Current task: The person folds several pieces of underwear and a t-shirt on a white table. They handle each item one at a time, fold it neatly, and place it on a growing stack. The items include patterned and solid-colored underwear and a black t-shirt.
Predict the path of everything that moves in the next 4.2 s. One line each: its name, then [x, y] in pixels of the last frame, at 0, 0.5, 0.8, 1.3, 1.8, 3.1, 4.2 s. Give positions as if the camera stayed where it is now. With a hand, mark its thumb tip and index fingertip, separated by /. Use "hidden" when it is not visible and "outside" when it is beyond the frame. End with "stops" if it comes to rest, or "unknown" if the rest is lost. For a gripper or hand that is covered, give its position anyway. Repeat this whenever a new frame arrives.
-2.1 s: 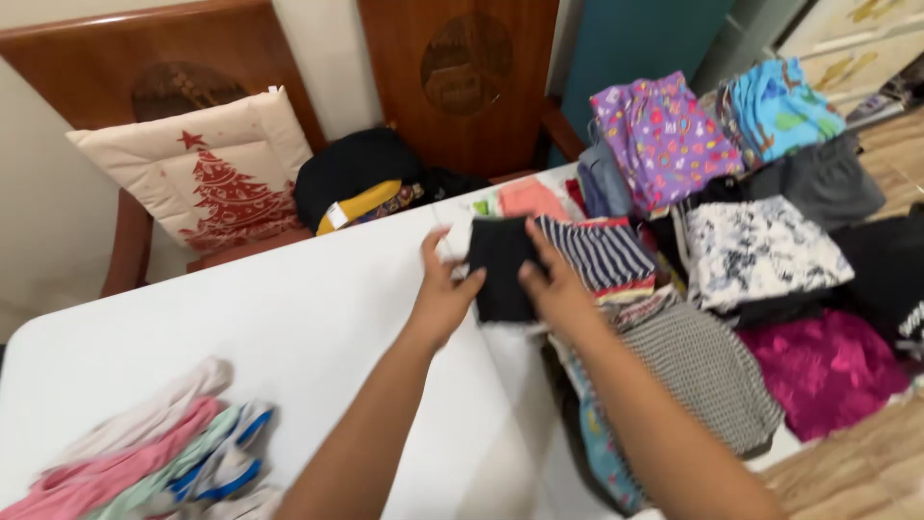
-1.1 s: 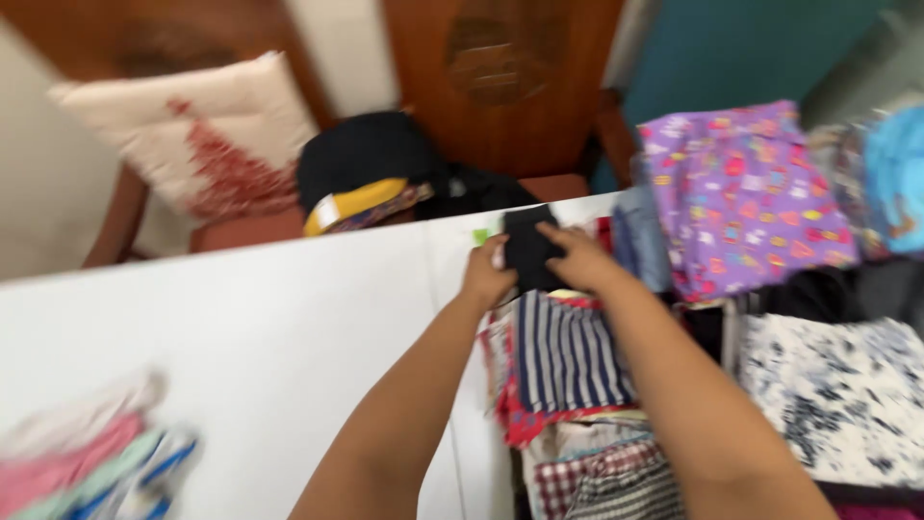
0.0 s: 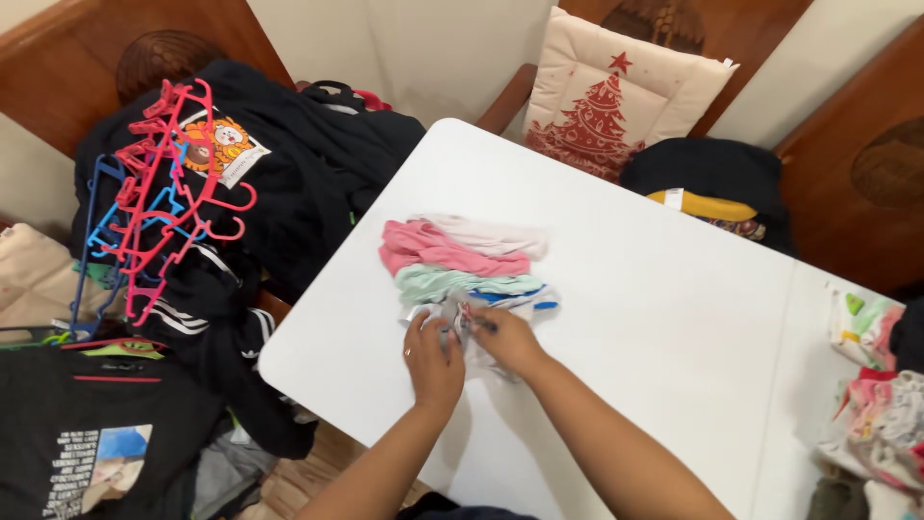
red car-print briefs with grey waistband: [459, 324] [520, 307] [525, 359] [497, 373] [564, 326] [529, 274] [574, 341]
left hand: [451, 336]/[443, 322] [464, 292]/[457, 281] [501, 311]/[531, 343] [480, 381]/[483, 385] [497, 399]/[514, 362] [536, 275]/[572, 294] [518, 321]/[511, 310]
right hand: [477, 329]/[474, 308] [562, 301]/[576, 260] [514, 369]/[506, 362] [556, 398]/[543, 395] [601, 338]/[601, 337] [607, 339]/[612, 321] [669, 384]/[681, 381]

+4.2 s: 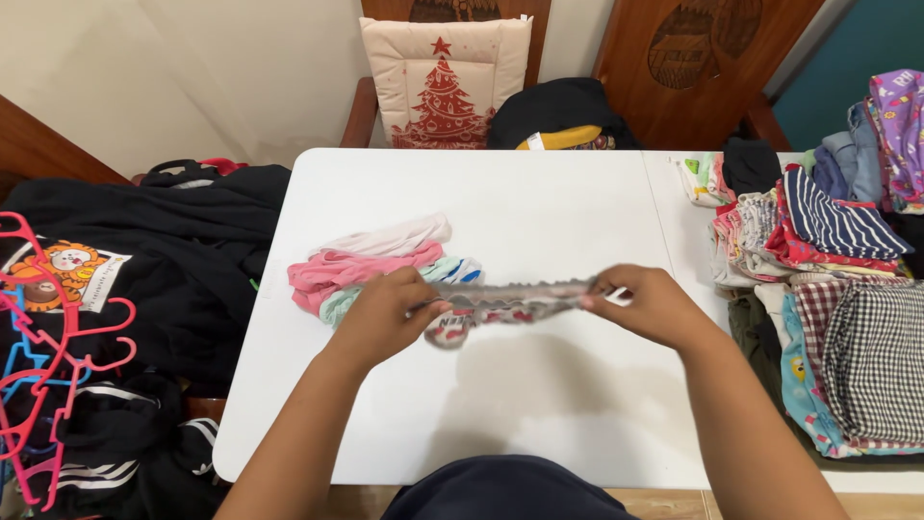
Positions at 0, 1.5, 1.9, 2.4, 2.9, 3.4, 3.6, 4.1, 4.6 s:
red car-print briefs with grey waistband: [505, 306] [513, 352] [489, 362] [489, 369] [509, 383] [517, 350] [512, 347] stops
left hand: [446, 311]/[435, 305] [495, 354]/[487, 357] [462, 388]/[456, 376] [456, 365]/[444, 346] [471, 311]/[459, 321] [500, 332]/[498, 323] [499, 348]/[504, 319] [494, 376]/[502, 339] [490, 406]/[500, 389]
right hand: [588, 301]/[596, 295] [531, 327]/[537, 319] [508, 355]/[512, 348] [513, 360]/[523, 362] [565, 380]/[580, 388] [537, 352]/[533, 340] [524, 372]/[530, 338] [522, 402]/[514, 380] [522, 401]/[518, 386]

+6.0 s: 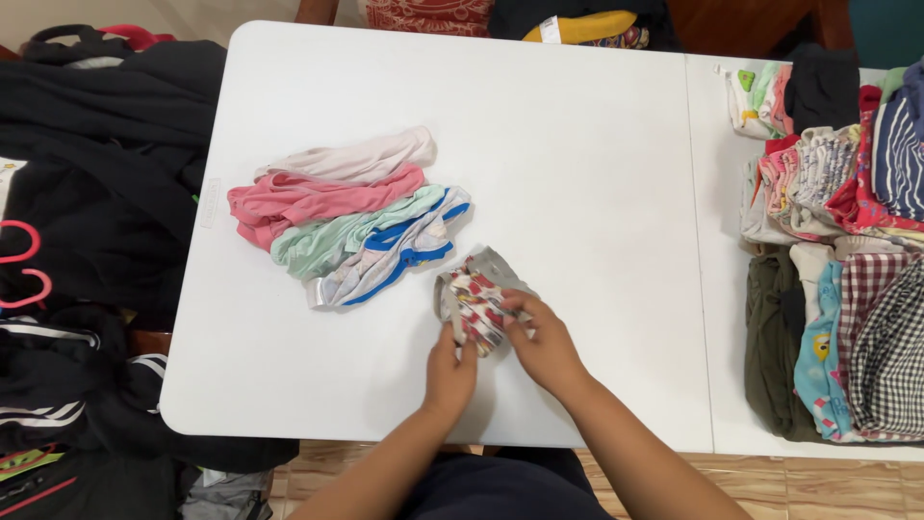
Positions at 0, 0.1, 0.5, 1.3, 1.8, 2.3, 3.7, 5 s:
red car-print briefs with grey waistband: [481, 298] [478, 296] [476, 292] [488, 294] [475, 292] [504, 293] [870, 67] [828, 94]
left hand: [473, 337]/[470, 320] [459, 331]/[451, 311] [452, 311]/[424, 285] [488, 324]/[478, 287] [491, 329]/[468, 283] [491, 283]/[475, 257] [835, 59]/[875, 35] [590, 218]/[587, 204]
right hand: [507, 320]/[505, 307] [505, 324]/[494, 309] [494, 321]/[487, 296] [498, 235]/[494, 227] [470, 286]/[470, 247] [547, 309]/[542, 318] outside/[921, 33] [631, 185]/[619, 166]

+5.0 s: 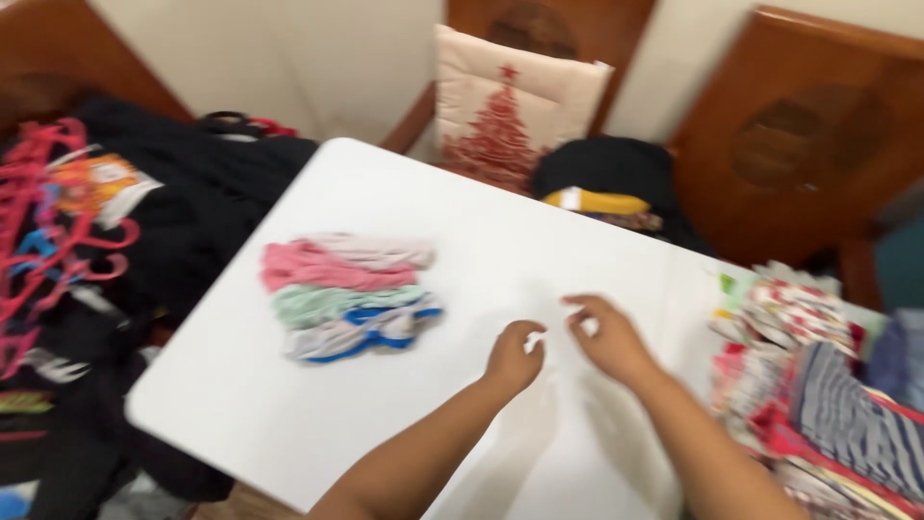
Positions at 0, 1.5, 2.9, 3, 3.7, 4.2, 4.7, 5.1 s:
blue Spider-Man briefs: [364, 329] [408, 332] [421, 366] [419, 367] [454, 301] [437, 334] [440, 316] [452, 380]
left hand: [540, 343]/[542, 329] [334, 289]/[362, 293] [335, 308]/[348, 300] [333, 362]/[344, 362] [309, 331]/[327, 342] [329, 330]/[348, 328] [330, 306]/[322, 296] [341, 331]/[343, 327]
right hand: [571, 324]/[566, 303] [429, 323]/[431, 311] [422, 442]/[432, 429] [452, 405]/[452, 393] [503, 328]/[492, 282] [505, 344]/[480, 319] [500, 330]/[528, 327] [539, 400]/[543, 391]

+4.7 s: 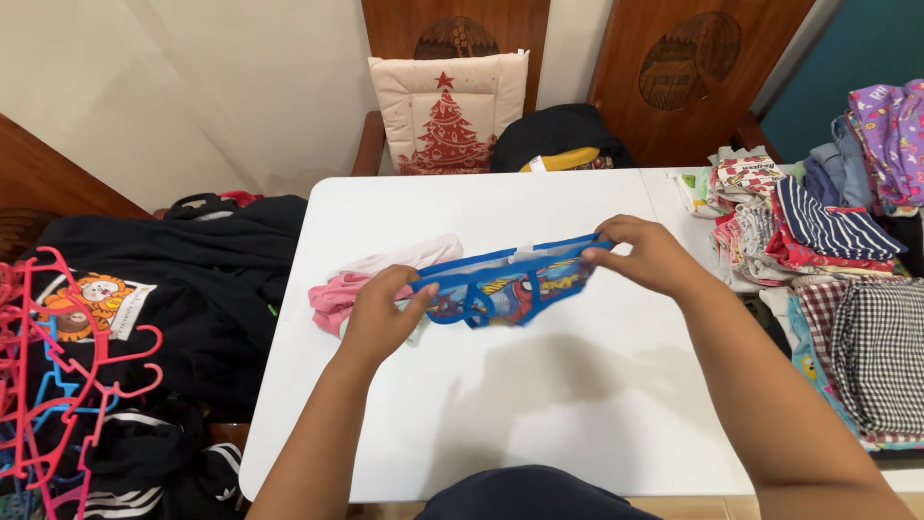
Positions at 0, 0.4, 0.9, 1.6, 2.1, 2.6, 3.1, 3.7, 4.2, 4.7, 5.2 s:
blue Spider-Man briefs: [505, 285] [535, 333] [524, 344] [511, 342] [502, 334] [493, 336] [504, 333] [498, 352] [490, 342] [491, 341] [495, 336]
left hand: [438, 293]/[424, 289] [447, 316]/[443, 316] [473, 346]/[467, 323] [521, 449]/[526, 413] [481, 335]/[474, 326] [521, 366]/[523, 349] [526, 375]/[512, 330] [532, 418]/[533, 384] [485, 359]/[462, 340] [470, 349]/[458, 335] [506, 367]/[493, 334]
right hand: [584, 257]/[599, 252] [631, 304]/[628, 299] [571, 331]/[561, 317] [564, 423]/[554, 407] [525, 322]/[529, 324] [528, 323]/[538, 323] [512, 352]/[516, 319] [566, 382]/[558, 372] [512, 353]/[517, 353] [512, 334]/[519, 333] [513, 334]/[524, 335]

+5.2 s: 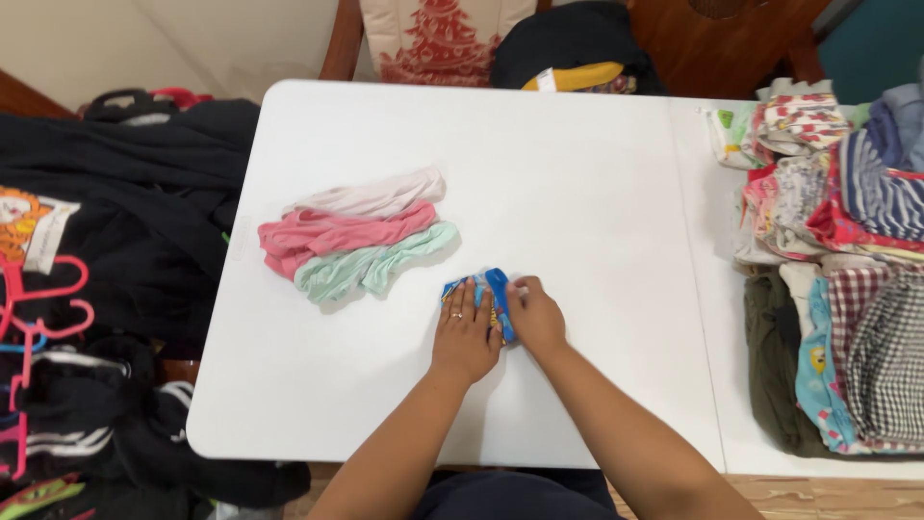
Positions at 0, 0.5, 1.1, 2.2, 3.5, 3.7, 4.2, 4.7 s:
blue Spider-Man briefs: [487, 300] [529, 339] [716, 260] [835, 84] [770, 124] stops
mint green underwear: [372, 266] [372, 266] [372, 266] [372, 266] [372, 266] [372, 266] [380, 265] [406, 304]
left hand: [497, 327]/[485, 291] [513, 323]/[474, 289] [597, 260]/[563, 242] [705, 141]/[700, 112] [415, 284]/[397, 269] [345, 299]/[303, 305] [332, 246]/[336, 233] [336, 252]/[351, 252]
right hand: [507, 292]/[518, 292] [525, 344]/[560, 311] [672, 273]/[651, 263] [780, 130]/[772, 107] [495, 301]/[473, 285] [433, 321]/[411, 305] [373, 248]/[342, 217] [395, 284]/[381, 279]

